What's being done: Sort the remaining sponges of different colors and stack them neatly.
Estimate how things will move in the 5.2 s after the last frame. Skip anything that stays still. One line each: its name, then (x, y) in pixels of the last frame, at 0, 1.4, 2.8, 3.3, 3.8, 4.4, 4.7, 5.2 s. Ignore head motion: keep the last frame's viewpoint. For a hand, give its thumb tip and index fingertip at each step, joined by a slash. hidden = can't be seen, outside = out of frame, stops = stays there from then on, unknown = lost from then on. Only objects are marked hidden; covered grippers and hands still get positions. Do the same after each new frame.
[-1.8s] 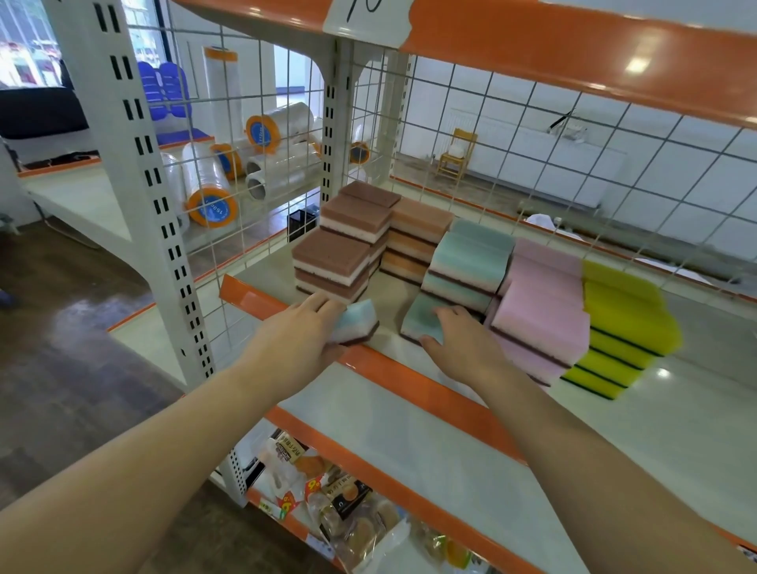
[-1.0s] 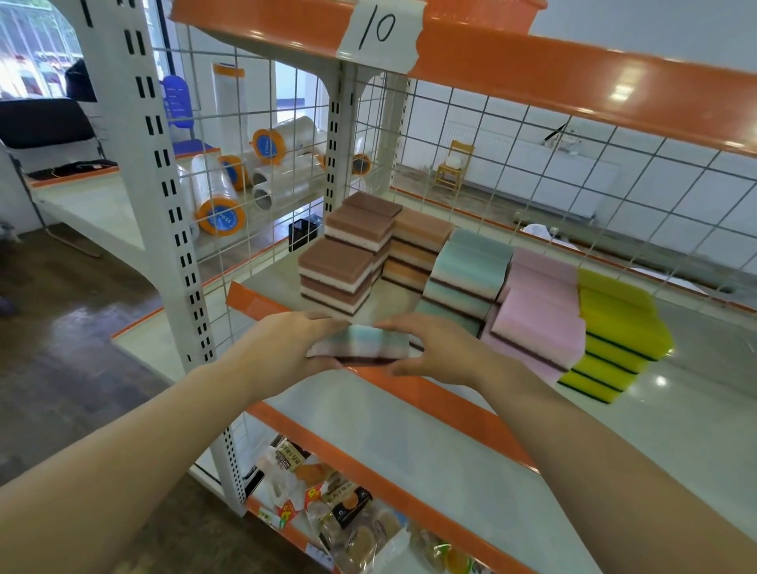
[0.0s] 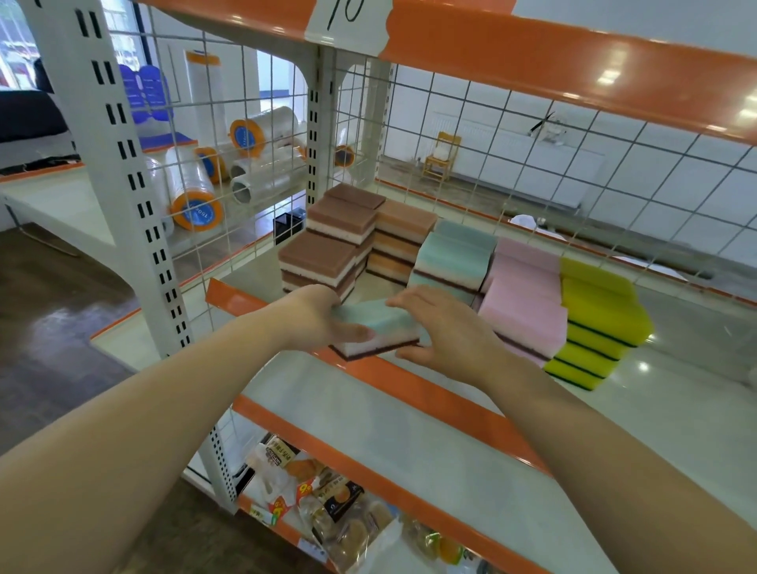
light teal sponge: (374, 328) (425, 302) (437, 305) stops
pink sponge: (524, 320) (503, 302) (510, 308) (514, 312) (520, 315) stops
left hand: (372, 330)/(338, 331) (408, 309)/(418, 264) (422, 310)/(428, 281) (427, 309)/(427, 284) (435, 310)/(445, 281) (502, 383)/(495, 379) (585, 451)/(572, 446) outside
right hand: (393, 348)/(383, 298) (472, 303)/(496, 290) (475, 313)/(493, 285) (478, 319)/(494, 286) (470, 324)/(489, 277) (573, 411)/(595, 358) (669, 477)/(687, 413) outside

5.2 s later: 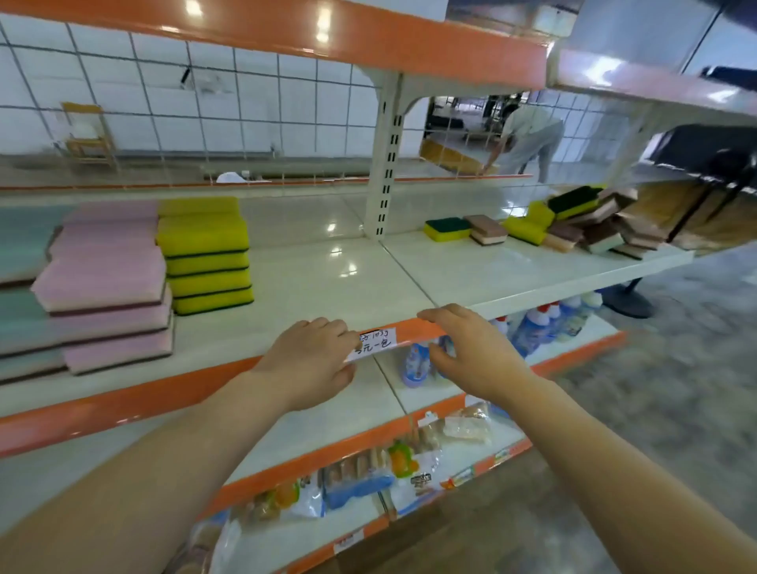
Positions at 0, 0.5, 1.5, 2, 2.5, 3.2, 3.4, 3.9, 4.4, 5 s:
brown and white sponge: (640, 227) (640, 227) (640, 227) (640, 227) (640, 227) (643, 228) (640, 229) (641, 225) (648, 218) (595, 207)
left hand: (365, 352)/(370, 326) (455, 335)/(455, 321) (499, 258)/(502, 247) (545, 244)/(543, 234) (596, 236)/(590, 229) (598, 223)/(591, 218) (590, 226)/(583, 220) (581, 228)/(574, 222) (578, 235)/(572, 227) (529, 239)/(514, 216)
right hand: (428, 338)/(414, 305) (510, 339)/(499, 306) (550, 259)/(546, 242) (594, 250)/(588, 235) (642, 242)/(638, 226) (638, 242)/(639, 221) (630, 244)/(630, 217) (637, 234)/(635, 212) (651, 225)/(649, 207) (601, 218)/(595, 200)

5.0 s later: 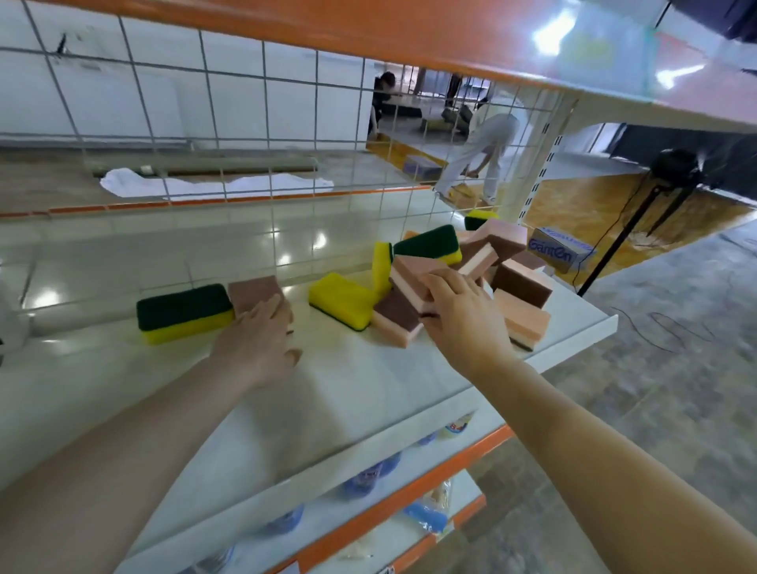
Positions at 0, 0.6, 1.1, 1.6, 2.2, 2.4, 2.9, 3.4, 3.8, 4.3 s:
brown and white sponge: (420, 282) (394, 298) (379, 299) (372, 310) (311, 369) (281, 403) (96, 522) outside hidden hidden
brown and white sponge: (258, 298) (269, 295) (268, 303) (288, 323) (234, 393) (189, 433) outside outside hidden hidden
left hand: (306, 341)/(291, 291) (309, 349)/(303, 303) (306, 340)/(298, 300) (302, 349)/(281, 332) (241, 427)/(199, 373) (192, 480)/(136, 421) outside unknown
right hand: (423, 308)/(418, 269) (396, 319)/(392, 281) (376, 319)/(375, 280) (370, 332)/(369, 293) (321, 396)/(307, 351) (308, 456)/(290, 408) outside/(73, 495) outside unknown

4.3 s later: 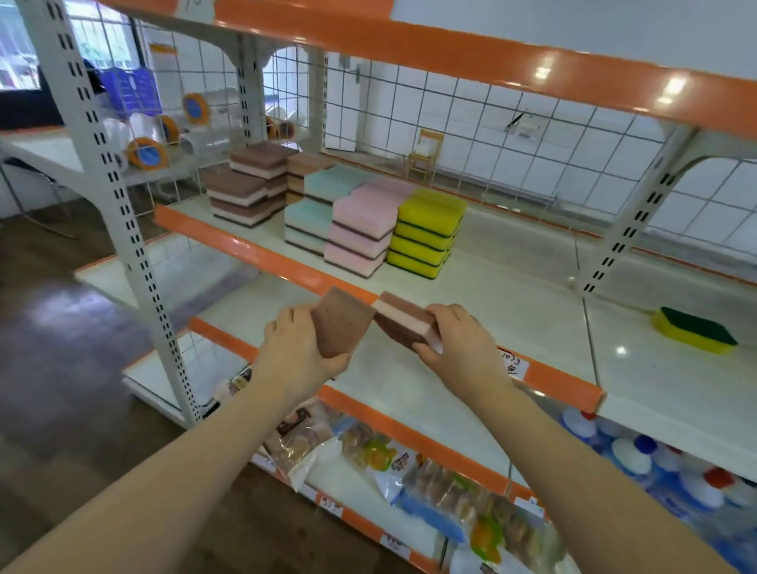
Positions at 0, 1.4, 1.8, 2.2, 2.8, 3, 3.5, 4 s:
brown and white sponge: (407, 322) (263, 228) (249, 228) (241, 230) (235, 226) stops
brown and white sponge: (341, 323) (190, 210) (174, 190) (177, 180) (181, 172) stops
left hand: (350, 349)/(314, 303) (196, 229)/(170, 206) (178, 206)/(155, 180) (179, 195)/(161, 169) (184, 185)/(165, 163) stops
right hand: (412, 337)/(422, 304) (258, 227)/(264, 207) (247, 226)/(248, 204) (243, 226)/(236, 205) (230, 226)/(230, 204) (227, 226)/(224, 202) (213, 231)/(219, 206) (216, 225)/(219, 204)

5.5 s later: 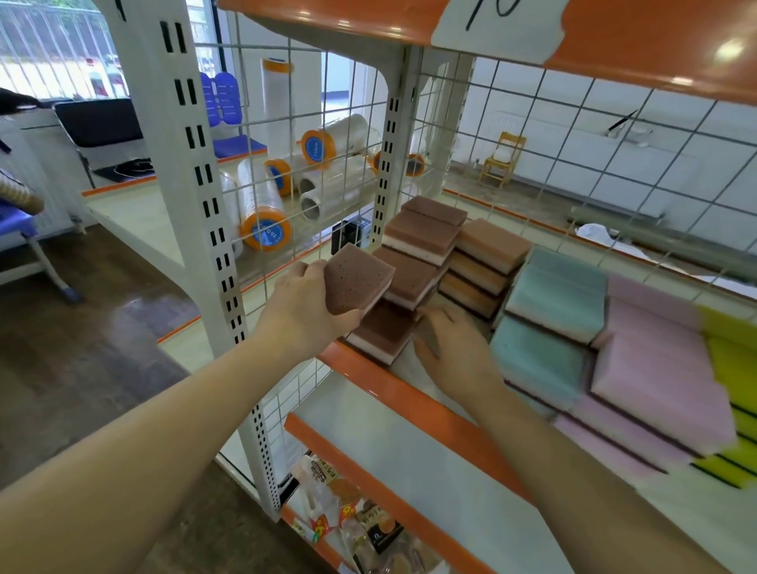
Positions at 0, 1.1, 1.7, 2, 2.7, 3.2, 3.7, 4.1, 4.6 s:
brown and white sponge: (356, 281) (409, 238) (397, 245) (396, 250) (396, 251) (393, 250) (396, 252) (397, 250) (383, 281)
left hand: (362, 307)/(328, 256) (393, 251)/(401, 217) (376, 253)/(401, 220) (376, 254)/(402, 216) (374, 256)/(403, 222) (372, 255)/(398, 226) (377, 260)/(398, 220) (387, 243)/(408, 207) (435, 263)/(465, 231)
right hand: (416, 335)/(415, 306) (461, 260)/(463, 235) (432, 246)/(440, 233) (423, 255)/(433, 242) (413, 261)/(424, 251) (410, 259)/(418, 245) (418, 259)/(426, 244) (424, 262)/(434, 248) (470, 296)/(482, 286)

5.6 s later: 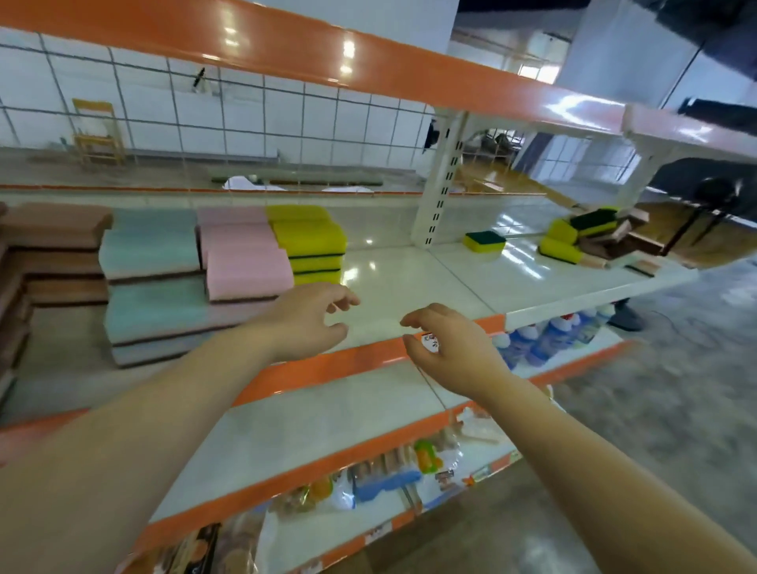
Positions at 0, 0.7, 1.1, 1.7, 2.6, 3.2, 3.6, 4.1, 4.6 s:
yellow sponge with green pad: (484, 241) (484, 241) (484, 241) (484, 241) (484, 241) (484, 241) (484, 241) (484, 241) (498, 249)
left hand: (348, 322)/(361, 296) (470, 331)/(475, 326) (513, 304)/(517, 300) (582, 303)/(583, 303) (614, 278)/(611, 270) (562, 244)/(556, 239) (531, 245)/(514, 231) (509, 249)/(486, 232) (515, 252)/(498, 242)
right hand: (403, 330)/(398, 312) (538, 340)/(530, 331) (564, 315)/(559, 307) (639, 314)/(633, 306) (670, 291)/(660, 283) (620, 252)/(613, 246) (589, 248)/(582, 237) (561, 252)/(558, 238) (549, 252)/(543, 238)

